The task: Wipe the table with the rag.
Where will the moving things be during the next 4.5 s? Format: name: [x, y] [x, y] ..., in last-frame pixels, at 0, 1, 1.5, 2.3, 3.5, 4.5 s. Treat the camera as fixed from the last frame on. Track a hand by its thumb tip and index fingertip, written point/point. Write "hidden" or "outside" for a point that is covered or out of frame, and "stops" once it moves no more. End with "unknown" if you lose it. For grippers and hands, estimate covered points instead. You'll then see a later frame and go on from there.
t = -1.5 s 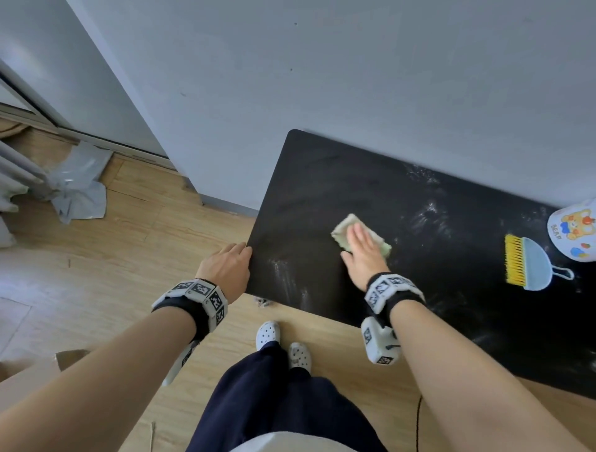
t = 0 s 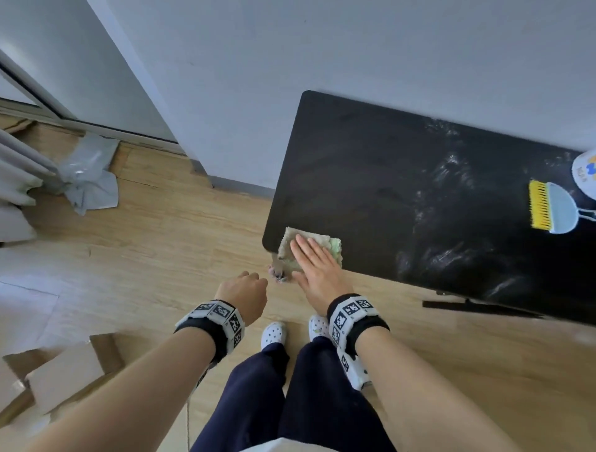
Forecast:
grey-green rag: [310, 250] [498, 283] [407, 256] [418, 230] [433, 162] [405, 121]
left hand: [263, 285]/[260, 285] [362, 259]/[353, 258] [392, 242]/[383, 245] [388, 225]/[379, 227] [380, 166]/[373, 170] [362, 163]/[354, 169]
right hand: [296, 270]/[296, 242] [473, 288]/[488, 268] [401, 279]/[391, 249] [408, 250]/[402, 220] [411, 171]/[418, 151] [392, 129]/[394, 113]

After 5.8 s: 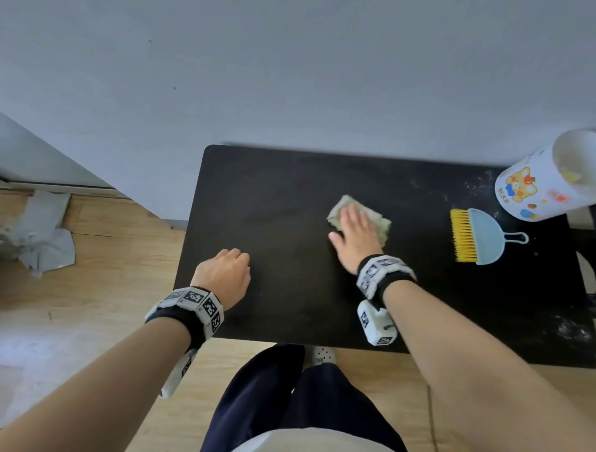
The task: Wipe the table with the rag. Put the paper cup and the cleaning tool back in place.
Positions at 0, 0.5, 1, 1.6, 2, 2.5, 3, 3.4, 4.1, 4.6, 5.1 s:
grey-green rag: [359, 220] [338, 270] [475, 315] [523, 340] [458, 342] outside [573, 322] [594, 363] [570, 255] [556, 281] [556, 281]
blue hand brush with yellow bristles: [480, 237] [480, 237] [480, 237] [480, 237] [480, 237] [480, 237] [480, 237] [480, 237] [480, 237] [480, 237] [492, 235]
left hand: [250, 261]/[245, 263] [296, 260]/[291, 261] [377, 278]/[369, 276] [426, 289]/[415, 287] [458, 289]/[448, 286] [486, 297]/[475, 295] [482, 279]/[472, 276] [487, 268]/[478, 265] [493, 245]/[481, 242] [504, 263]/[490, 213] [486, 255]/[475, 226]
right hand: [330, 234]/[342, 209] [322, 293]/[318, 261] [434, 321]/[453, 295] [490, 350]/[499, 319] [432, 370]/[429, 333] [564, 338]/[586, 323] [535, 323]/[549, 301] [551, 356]/[580, 345] [533, 260]/[546, 241] [530, 262]/[528, 246] [531, 250]/[527, 248]

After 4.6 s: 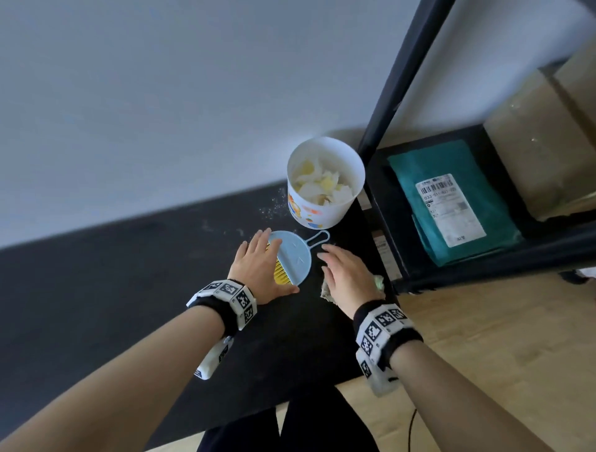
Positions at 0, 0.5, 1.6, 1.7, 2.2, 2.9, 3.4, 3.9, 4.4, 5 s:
blue hand brush with yellow bristles: [290, 258] [285, 260] [118, 302] [93, 313] [71, 328] [81, 320] stops
white cup with cartoon print: [324, 183] [324, 183] [324, 183] [324, 183] [324, 183] [324, 183] [324, 183] [324, 185] [198, 219] [143, 242]
left hand: [298, 287]/[280, 236] [281, 284]/[270, 254] [94, 330]/[88, 326] [71, 341]/[62, 338] [48, 359]/[50, 352] [204, 239]/[207, 233] [291, 181]/[289, 168] [290, 178]/[296, 173] [148, 224]/[153, 216] [88, 258]/[93, 246]
right hand: [327, 274]/[320, 259] [328, 259]/[321, 260] [173, 305]/[169, 285] [154, 312]/[151, 292] [135, 320]/[130, 298] [263, 232]/[264, 218] [362, 196]/[366, 190] [355, 190]/[356, 174] [229, 220]/[229, 201] [165, 247]/[171, 221]

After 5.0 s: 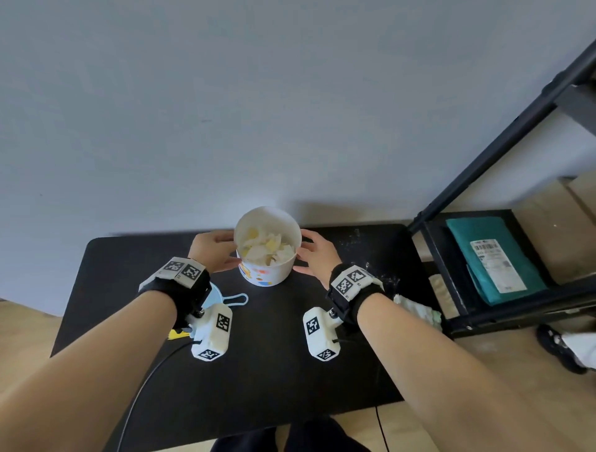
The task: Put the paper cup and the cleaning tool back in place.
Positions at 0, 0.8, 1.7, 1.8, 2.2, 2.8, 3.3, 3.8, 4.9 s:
grey-green rag: [419, 312] [423, 315] [399, 268] [364, 279] [409, 259] [393, 236] [349, 237] [348, 242] [291, 304]
white cup with cartoon print: [267, 246] [250, 245] stops
left hand: [237, 248]/[244, 240] [337, 320]/[334, 314] [328, 307]/[328, 292] [321, 304]/[322, 289] [316, 304]/[316, 288] [322, 292]/[320, 279] [313, 293]/[311, 281] [306, 309]/[302, 295] [255, 346]/[256, 329]
right hand: [296, 250]/[298, 233] [407, 318]/[402, 298] [379, 277]/[383, 261] [349, 295]/[347, 273] [391, 269]/[400, 252] [379, 246]/[383, 229] [338, 251]/[336, 233] [335, 258]/[334, 239] [277, 333]/[274, 302]

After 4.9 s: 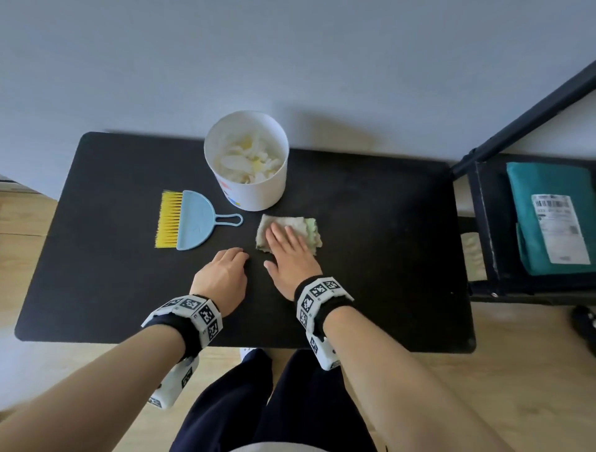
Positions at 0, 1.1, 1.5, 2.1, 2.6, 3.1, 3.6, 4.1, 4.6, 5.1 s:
grey-green rag: [289, 234] [457, 301] [361, 284] [399, 227] [456, 317] [356, 292] [289, 273] [282, 279] stops
white cup with cartoon print: [247, 160] [247, 160] [247, 160] [247, 160] [247, 160] [247, 160] [247, 160] [247, 160] [261, 161] [399, 172]
left hand: [241, 270]/[247, 254] [282, 283]/[289, 267] [320, 287]/[327, 271] [339, 278]/[345, 264] [361, 283]/[368, 269] [278, 285]/[288, 268] [195, 258]/[207, 242] [198, 182]/[196, 162] [221, 149]/[225, 138] [381, 165]/[378, 151]
right hand: [269, 262]/[271, 230] [432, 312]/[455, 295] [346, 310]/[354, 278] [384, 243]/[395, 219] [444, 335]/[463, 313] [323, 313]/[342, 284] [264, 289]/[265, 264] [272, 188]/[286, 174] [290, 172]/[293, 142] [438, 186]/[447, 159]

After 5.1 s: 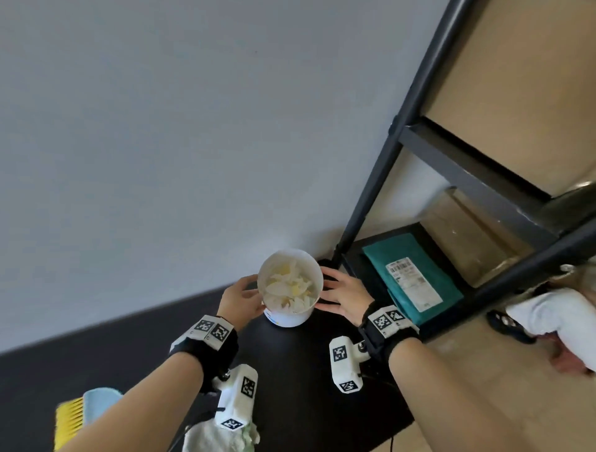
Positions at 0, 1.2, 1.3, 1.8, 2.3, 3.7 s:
blue hand brush with yellow bristles: [90, 410] [90, 410] [90, 410] [90, 410] [98, 423] [257, 326]
white cup with cartoon print: [290, 287] [328, 279] stops
left hand: [269, 294]/[264, 281] [237, 319]/[240, 306] [214, 336]/[218, 323] outside outside [239, 346]/[235, 332]
right hand: [316, 293]/[315, 269] [320, 291]/[310, 280] [292, 304]/[283, 291] [163, 414]/[155, 402] [150, 409]/[149, 386] [292, 348]/[294, 339]

